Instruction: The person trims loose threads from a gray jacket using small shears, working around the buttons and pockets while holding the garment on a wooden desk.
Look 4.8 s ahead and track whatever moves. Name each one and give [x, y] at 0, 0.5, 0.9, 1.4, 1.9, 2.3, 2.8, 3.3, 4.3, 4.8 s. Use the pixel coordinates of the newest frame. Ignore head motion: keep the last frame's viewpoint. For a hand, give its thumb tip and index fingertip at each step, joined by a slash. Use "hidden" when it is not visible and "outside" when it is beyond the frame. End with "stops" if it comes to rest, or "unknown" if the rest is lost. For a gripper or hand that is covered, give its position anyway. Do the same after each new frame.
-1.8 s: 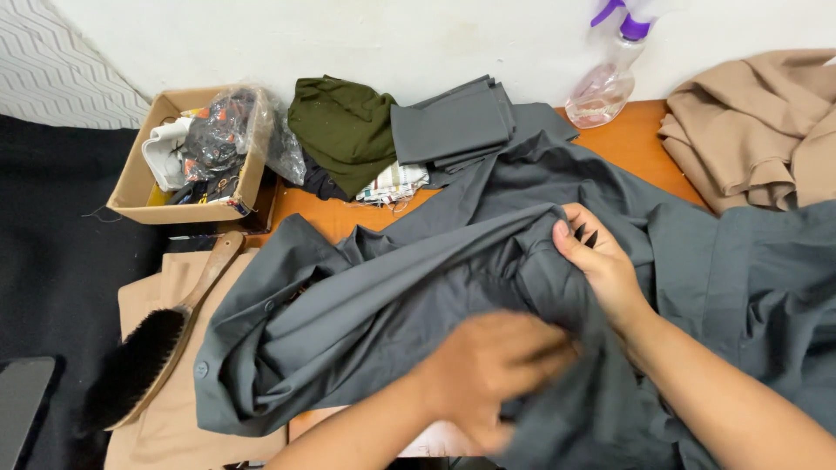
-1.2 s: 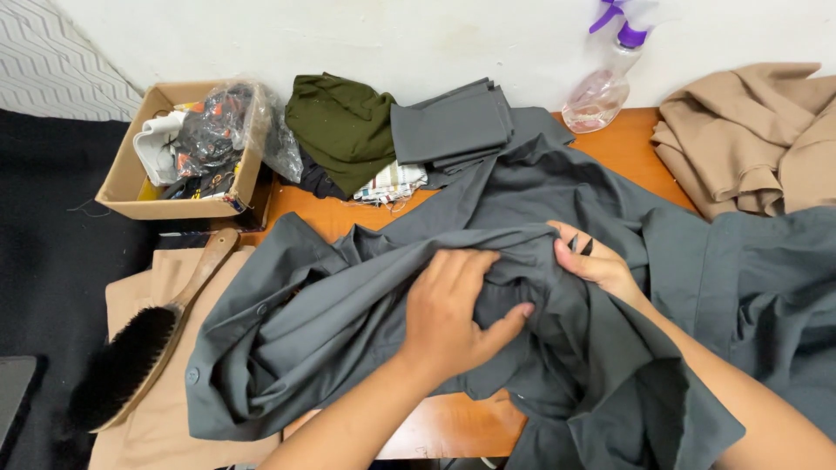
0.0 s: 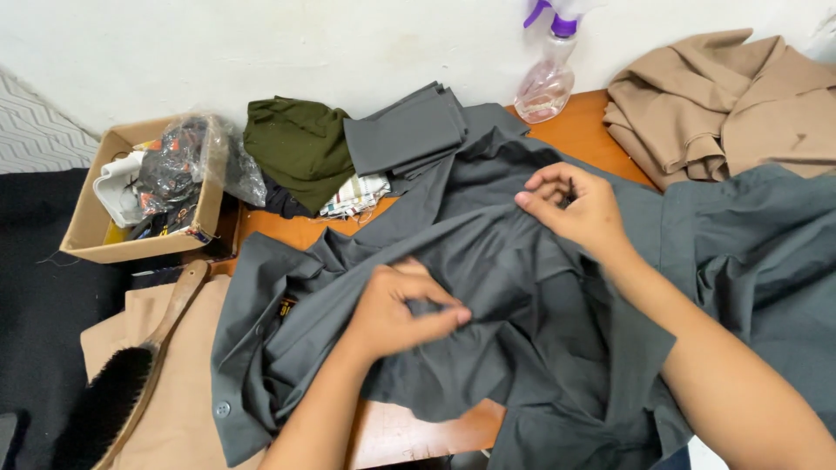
gray jacket: [490, 300] [477, 299] [492, 307] [480, 303] [468, 303] [479, 311] [479, 317] [478, 314] [468, 311] [464, 313]
small black thread shears: [571, 193] [591, 215] [534, 234] [528, 231] [522, 229] [518, 228] [534, 257] [542, 235] [501, 242] hidden
left hand: [462, 312]/[458, 301] [426, 257]/[411, 256] [479, 276]/[457, 247] [454, 240]/[441, 276] [460, 253]/[450, 241] [477, 268]/[470, 267] [484, 279]/[480, 267] [483, 279]/[469, 255] [463, 262]/[468, 273] [459, 259]/[466, 271]
right hand: [523, 194]/[530, 184] [575, 266]/[568, 225] [502, 234]/[498, 238] [501, 249]/[502, 248] [529, 224]/[500, 256] [493, 237]/[495, 226] [482, 281]/[483, 262] [493, 244]/[495, 249] [493, 254]/[477, 245] [498, 243]/[502, 269]

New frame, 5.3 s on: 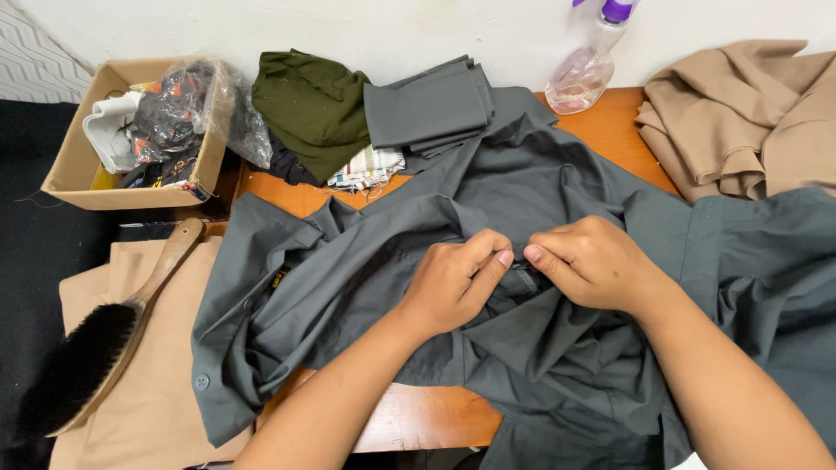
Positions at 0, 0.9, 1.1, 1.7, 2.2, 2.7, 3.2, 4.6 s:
small black thread shears: hidden hidden hidden [557, 254] [577, 242] [564, 258] [571, 241] hidden
left hand: [502, 250]/[509, 259] [502, 252]/[511, 259] [501, 251]/[511, 259] [490, 241]/[498, 249] [516, 261]/[522, 248] [514, 261]/[515, 251] [512, 257]/[512, 245] [507, 244]/[513, 233]
right hand: [537, 249]/[516, 255] [538, 239]/[528, 259] [531, 237]/[550, 273] [513, 273]/[519, 267] [522, 259]/[528, 255] [515, 248]/[512, 247] [528, 232]/[526, 233] [525, 237]/[518, 236]

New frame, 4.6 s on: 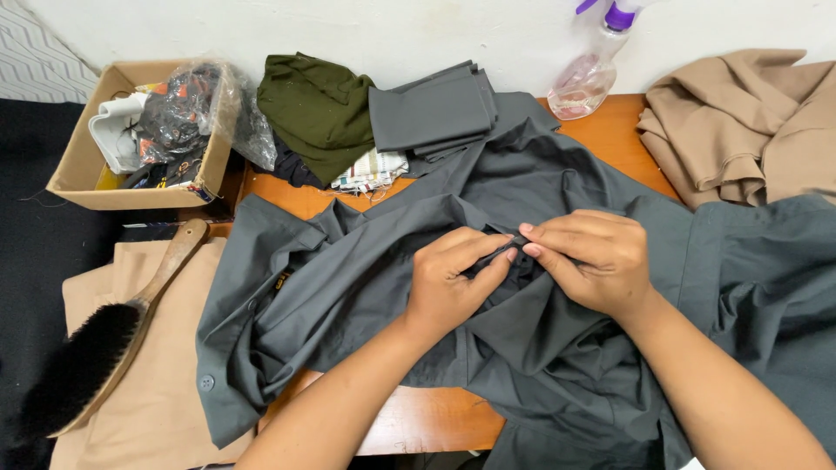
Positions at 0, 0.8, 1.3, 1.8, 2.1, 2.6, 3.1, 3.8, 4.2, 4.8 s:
small black thread shears: hidden hidden [547, 250] [551, 251] [553, 252] [557, 254] [560, 255] [523, 243] [516, 243] [514, 243]

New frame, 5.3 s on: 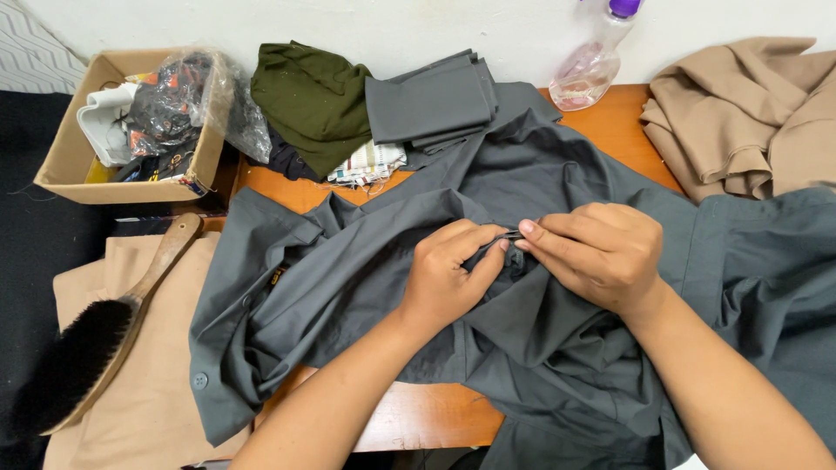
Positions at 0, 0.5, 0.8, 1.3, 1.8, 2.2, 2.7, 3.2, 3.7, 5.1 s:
small black thread shears: [515, 235] [512, 236] [512, 237] [545, 239] [553, 252] [573, 227] [631, 179] [583, 194] [596, 225] [586, 259]
left hand: [500, 237]/[508, 228] [502, 239]/[506, 227] [503, 239]/[507, 228] [505, 239]/[512, 231] [480, 234]/[491, 221] [469, 223]/[480, 235] [466, 226]/[474, 231] [453, 211]/[450, 179] [444, 237]/[456, 225] [462, 222]/[459, 224]
right hand: [530, 229]/[525, 232] [530, 229]/[523, 235] [528, 231]/[522, 235] [528, 240]/[524, 220] [510, 268]/[510, 248] [537, 227]/[530, 215] [593, 190]/[590, 179] [562, 209]/[558, 209] [562, 246]/[551, 231] [545, 285]/[556, 287]

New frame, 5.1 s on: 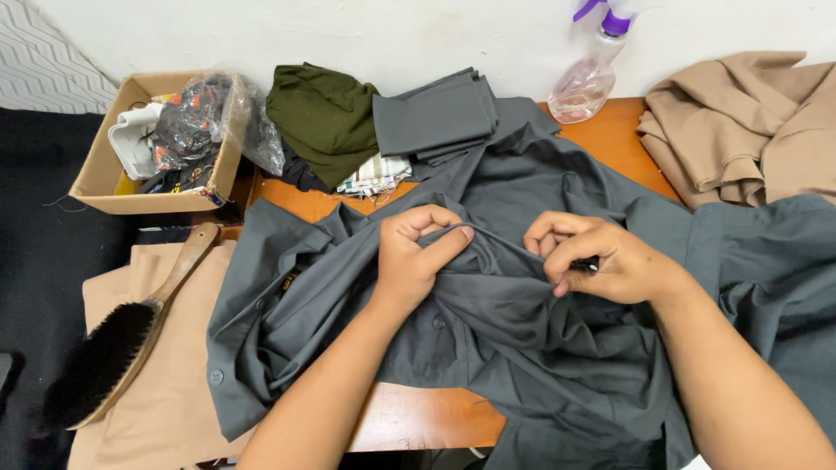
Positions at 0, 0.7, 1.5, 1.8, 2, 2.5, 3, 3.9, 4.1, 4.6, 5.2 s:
gray jacket: [492, 298] [495, 301] [495, 300] [496, 297] [496, 297] [493, 301] [492, 302] [496, 282] [510, 311] [497, 299] [503, 297]
small black thread shears: [584, 264] [573, 254] [543, 294] [596, 305] [609, 303] [570, 280] [559, 297] [579, 289] [602, 271] [593, 279] [610, 277]
left hand: [465, 230]/[462, 231] [490, 243]/[466, 253] [464, 218]/[448, 231] [433, 202]/[402, 226] [422, 204]/[402, 235] [501, 266]/[501, 215] [495, 252]/[486, 254] [506, 291]/[487, 224] [519, 275]/[519, 263] [471, 253]/[473, 275] [470, 275]/[466, 275]
right hand: [545, 289]/[555, 291] [527, 258]/[535, 256] [510, 305]/[509, 290] [572, 270]/[570, 284] [575, 267]/[587, 279] [537, 246]/[563, 275] [527, 266]/[516, 269] [550, 245]/[552, 264] [574, 225]/[573, 250] [557, 236]/[565, 248] [552, 243]/[556, 255]

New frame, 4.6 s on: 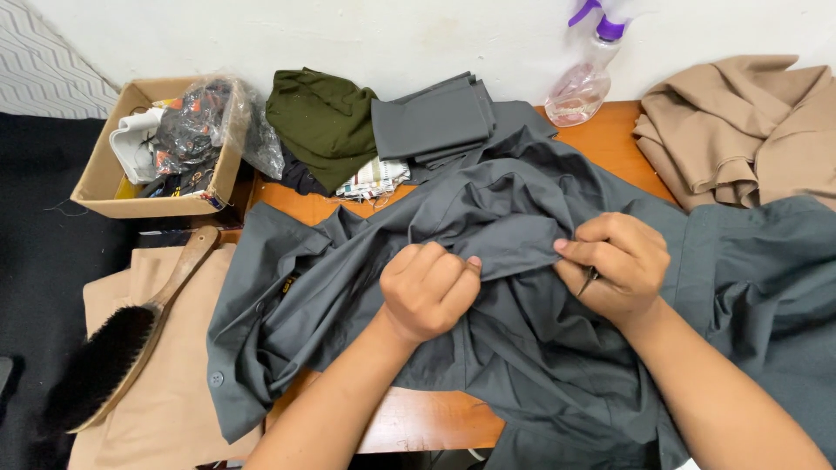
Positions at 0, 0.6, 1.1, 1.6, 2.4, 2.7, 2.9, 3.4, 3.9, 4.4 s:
small black thread shears: [589, 278] [605, 275] [572, 315] [688, 174] [592, 254] [577, 253] [574, 253] [573, 262] [586, 256] [588, 241]
left hand: [468, 253]/[470, 275] [467, 274]/[463, 274] [422, 219]/[409, 251] [413, 222]/[426, 236] [444, 248]/[430, 254] [454, 234]/[439, 251] [456, 231]/[438, 250] [439, 223]/[431, 247] [433, 218]/[432, 246] [455, 213]/[445, 216]
right hand: [553, 235]/[561, 248] [547, 242]/[552, 254] [530, 266]/[535, 281] [657, 158]/[690, 121] [559, 235]/[552, 213] [539, 227]/[540, 219] [538, 224]/[535, 221] [552, 219]/[534, 229] [574, 218]/[548, 228] [565, 216]/[550, 189]

